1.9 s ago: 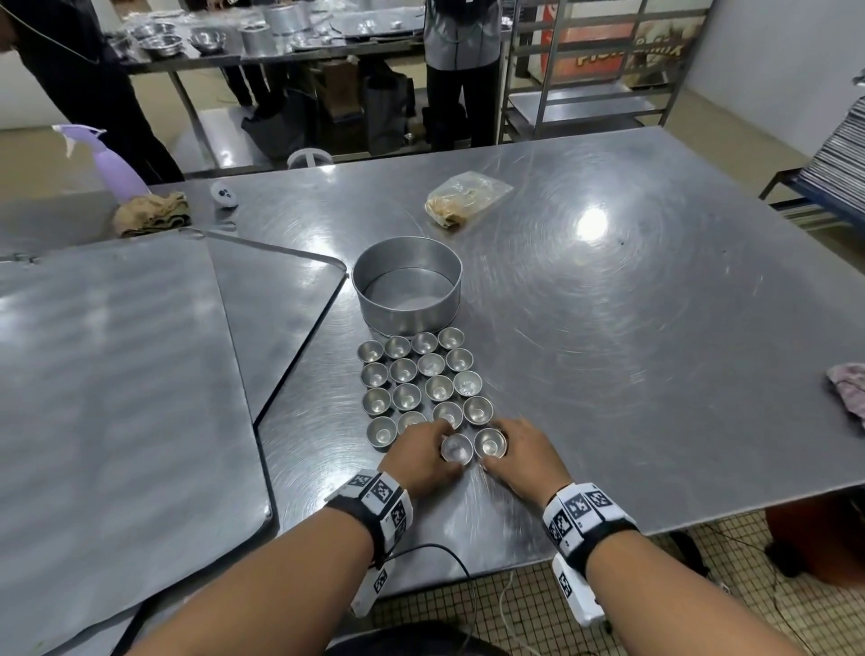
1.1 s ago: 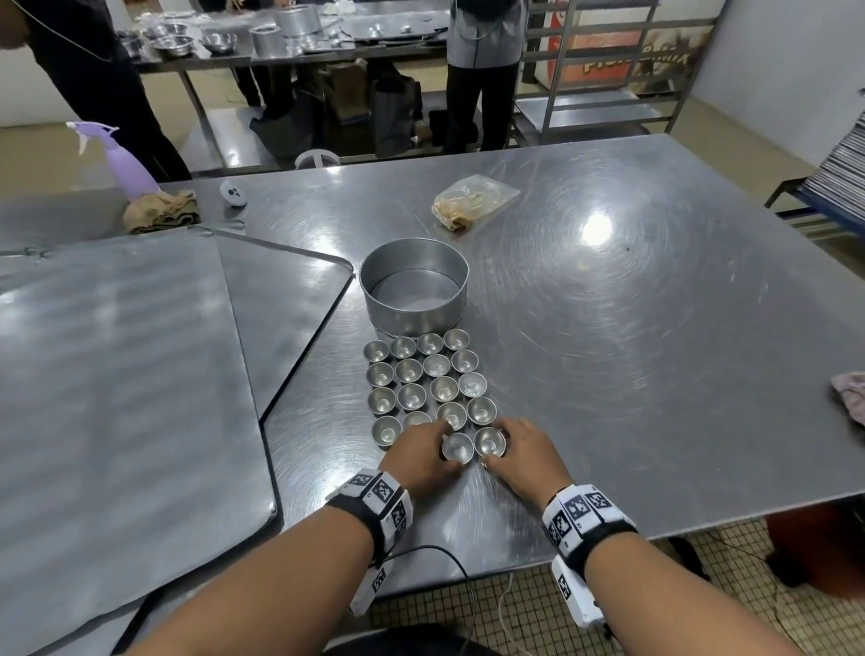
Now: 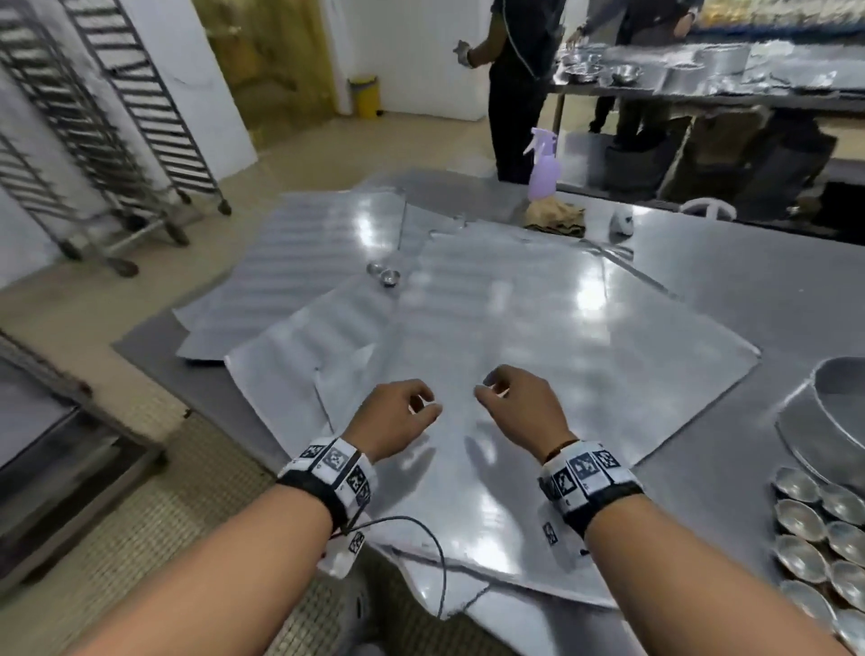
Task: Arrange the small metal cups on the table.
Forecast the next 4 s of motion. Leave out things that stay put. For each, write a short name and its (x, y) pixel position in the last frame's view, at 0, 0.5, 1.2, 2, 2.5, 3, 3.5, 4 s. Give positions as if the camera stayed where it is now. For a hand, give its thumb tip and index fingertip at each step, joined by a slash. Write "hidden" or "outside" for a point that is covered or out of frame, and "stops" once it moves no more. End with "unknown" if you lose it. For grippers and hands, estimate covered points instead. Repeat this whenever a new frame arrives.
small metal cup: (374, 268) (374, 268) (377, 266) (364, 272) (360, 275) (371, 280) (456, 352) (639, 484)
small metal cup: (389, 279) (389, 279) (392, 276) (394, 275) (392, 276) (402, 297) (495, 371) (698, 533)
left hand: (443, 406)/(435, 406) (325, 297)/(326, 296) (373, 271)/(381, 255) (368, 279)/(364, 269) (364, 285)/(365, 269) (369, 292)/(378, 274) (448, 364)/(467, 345) (632, 509)/(655, 479)
right hand: (480, 387)/(486, 388) (374, 289)/(389, 288) (381, 278)/(394, 269) (381, 278)/(396, 270) (379, 279)/(395, 270) (383, 306)/(401, 288) (467, 376)/(494, 357) (657, 532)/(696, 509)

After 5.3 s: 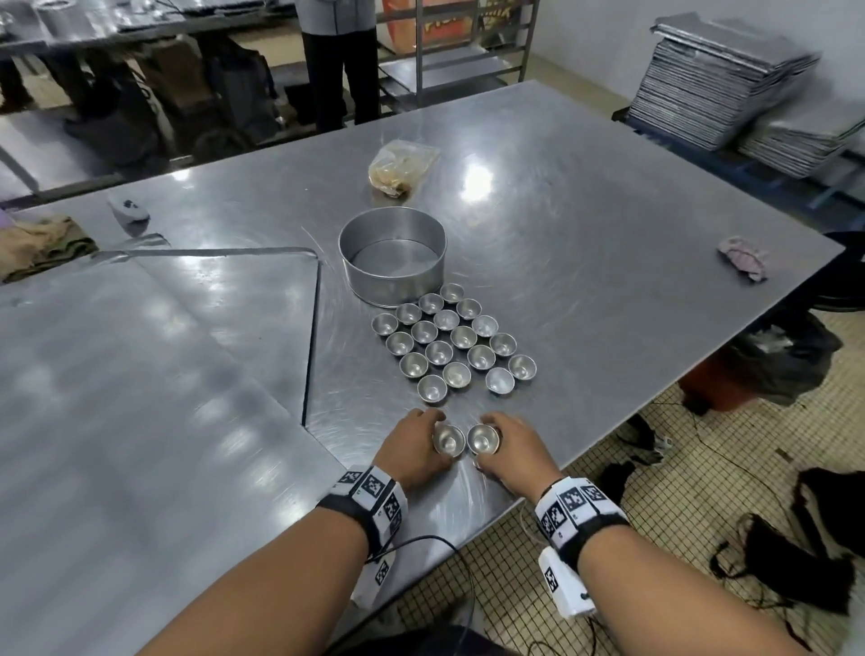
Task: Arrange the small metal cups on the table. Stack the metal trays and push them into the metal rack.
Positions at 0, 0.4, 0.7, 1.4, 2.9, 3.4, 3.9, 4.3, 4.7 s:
small metal cup: (449, 440) (449, 435) (442, 422) (451, 419) hidden (447, 415) stops
small metal cup: (482, 438) (483, 433) (472, 411) (472, 405) hidden (474, 399) stops
flat metal tray: (122, 426) (122, 426) (122, 426) (122, 426) (122, 426) (133, 463) (139, 473) (146, 482) (145, 467)
left hand: (457, 451)/(446, 423) (451, 441)/(442, 436) (448, 427)/(443, 413) (472, 421)/(454, 409) (349, 438)/(330, 435) (5, 653)/outside outside outside outside
right hand: (479, 460)/(480, 418) (477, 449)/(483, 415) (470, 426)/(470, 397) (475, 412)/(466, 390) (384, 396)/(389, 383) (265, 453)/(281, 413) (267, 452)/(295, 405) (287, 461)/(300, 432) (295, 449)/(312, 419)

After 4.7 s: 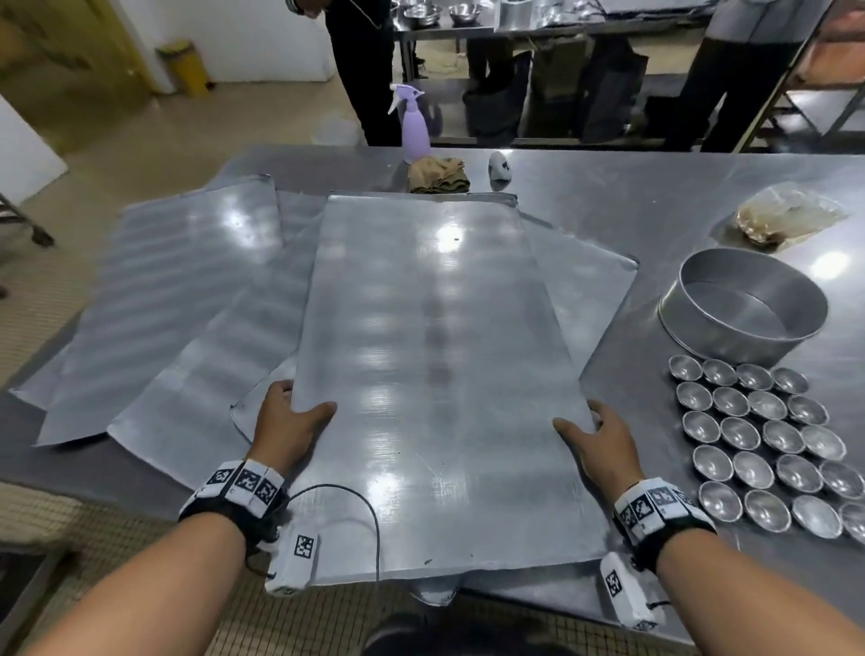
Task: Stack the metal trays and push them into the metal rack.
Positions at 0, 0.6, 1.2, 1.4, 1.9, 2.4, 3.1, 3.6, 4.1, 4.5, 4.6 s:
flat metal tray: (430, 358) (427, 303) (402, 294) (394, 292) (382, 291) (383, 299) (361, 310) (333, 341) (252, 359) (267, 354) (272, 352)
flat metal tray: (584, 287) (584, 287) (584, 287) (584, 287) (584, 287) (584, 287) (362, 484) (361, 491) (431, 363) (447, 359) (449, 359)
left hand: (338, 405)/(306, 388) (365, 326)/(350, 309) (357, 314)/(357, 292) (343, 332)/(332, 320) (321, 351)/(324, 343) (327, 367)/(328, 337) (300, 485)/(327, 434) (301, 496)/(321, 451) (295, 494)/(278, 477) (268, 402)/(264, 374) (270, 401)/(268, 378)
right hand: (553, 422)/(571, 408) (550, 423)/(574, 421) (519, 441)/(543, 444) (512, 454)/(534, 452) (507, 453)/(523, 440) (511, 454)/(532, 452) (348, 516)/(386, 477) (337, 527)/(378, 490) (338, 528)/(355, 528) (442, 556)/(489, 566) (441, 554)/(484, 564)

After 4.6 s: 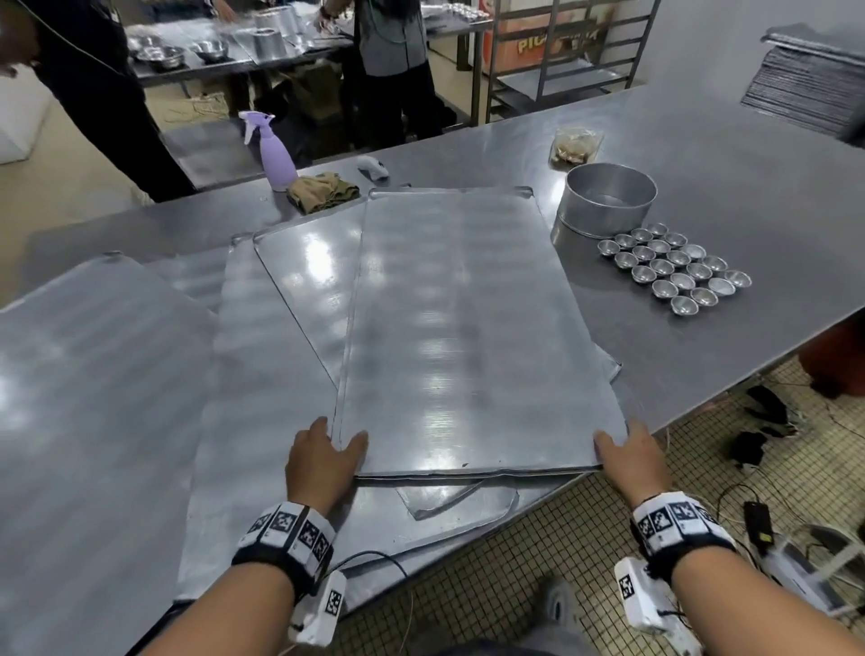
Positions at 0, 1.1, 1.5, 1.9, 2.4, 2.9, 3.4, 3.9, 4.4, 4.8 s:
flat metal tray: (462, 315) (479, 342) (492, 350) (499, 347) (536, 347) (570, 361) (544, 244) outside hidden hidden
flat metal tray: (462, 323) (481, 351) (497, 359) (510, 353) (554, 353) (599, 369) (586, 254) outside hidden hidden
left hand: (364, 433)/(329, 424) (378, 449)/(351, 425) (374, 456)/(350, 442) (390, 429)/(365, 423) (442, 424)/(413, 427) (474, 458)/(459, 456) (399, 418)/(396, 422) unknown
right hand: (598, 433)/(621, 423) (615, 463)/(631, 450) (630, 443)/(640, 441) (622, 418)/(624, 414) (669, 388)/(668, 394) (708, 383)/(703, 384) (696, 273)/(686, 279) (419, 119)/(411, 124) outside outside

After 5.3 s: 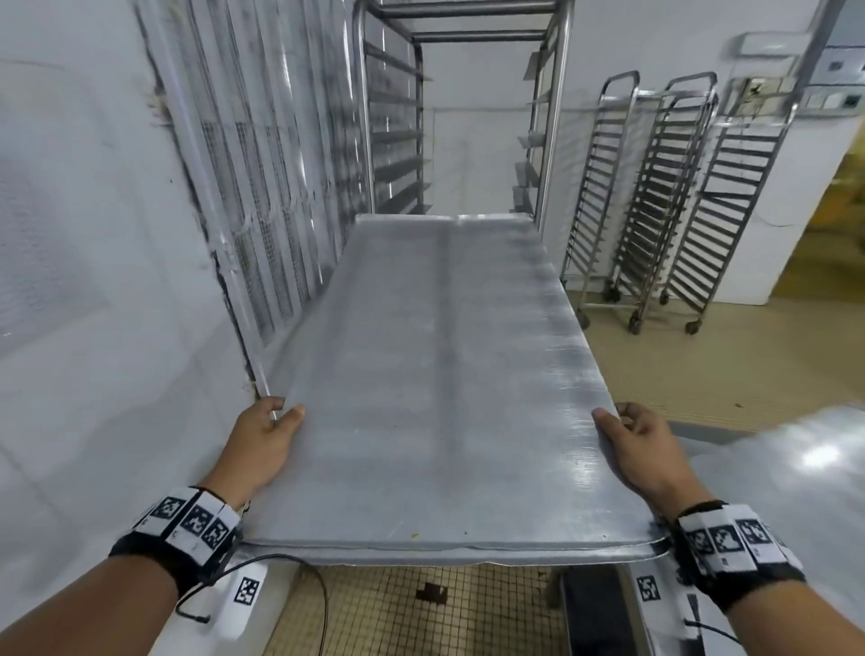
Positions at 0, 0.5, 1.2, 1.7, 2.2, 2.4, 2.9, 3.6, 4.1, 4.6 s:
flat metal tray: (449, 352) (414, 333) (407, 298) (432, 276) (442, 255) (441, 249) (440, 246) (432, 231) stops
flat metal tray: (449, 360) (414, 339) (407, 304) (432, 279) (442, 259) (440, 253) (440, 250) (432, 234) stops
left hand: (300, 403)/(296, 406) (299, 365)/(297, 366) (316, 323)/(313, 323) (357, 304)/(349, 311) (379, 282)/(367, 291) (381, 273)/(370, 280) (384, 271)/(372, 260) (414, 300)/(423, 278) (421, 286)/(419, 288) (423, 288)/(421, 285)
right hand: (597, 408)/(597, 422) (545, 385)/(547, 401) (518, 342)/(522, 358) (506, 315)/(518, 329) (506, 295)/(520, 307) (504, 284)/(516, 296) (503, 276)/(523, 276) (439, 306)/(445, 283) (450, 288)/(455, 286) (451, 289)/(455, 285)

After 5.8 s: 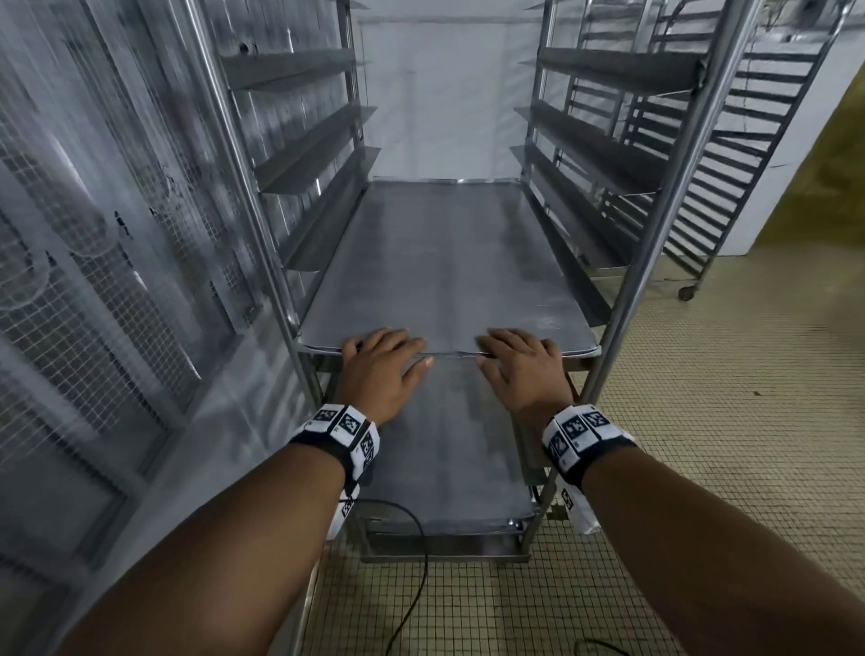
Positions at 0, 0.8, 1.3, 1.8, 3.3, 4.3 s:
left hand: (428, 361)/(423, 348) (519, 567)/(510, 558) outside unknown
right hand: (481, 359)/(480, 342) (565, 560)/(568, 540) outside unknown

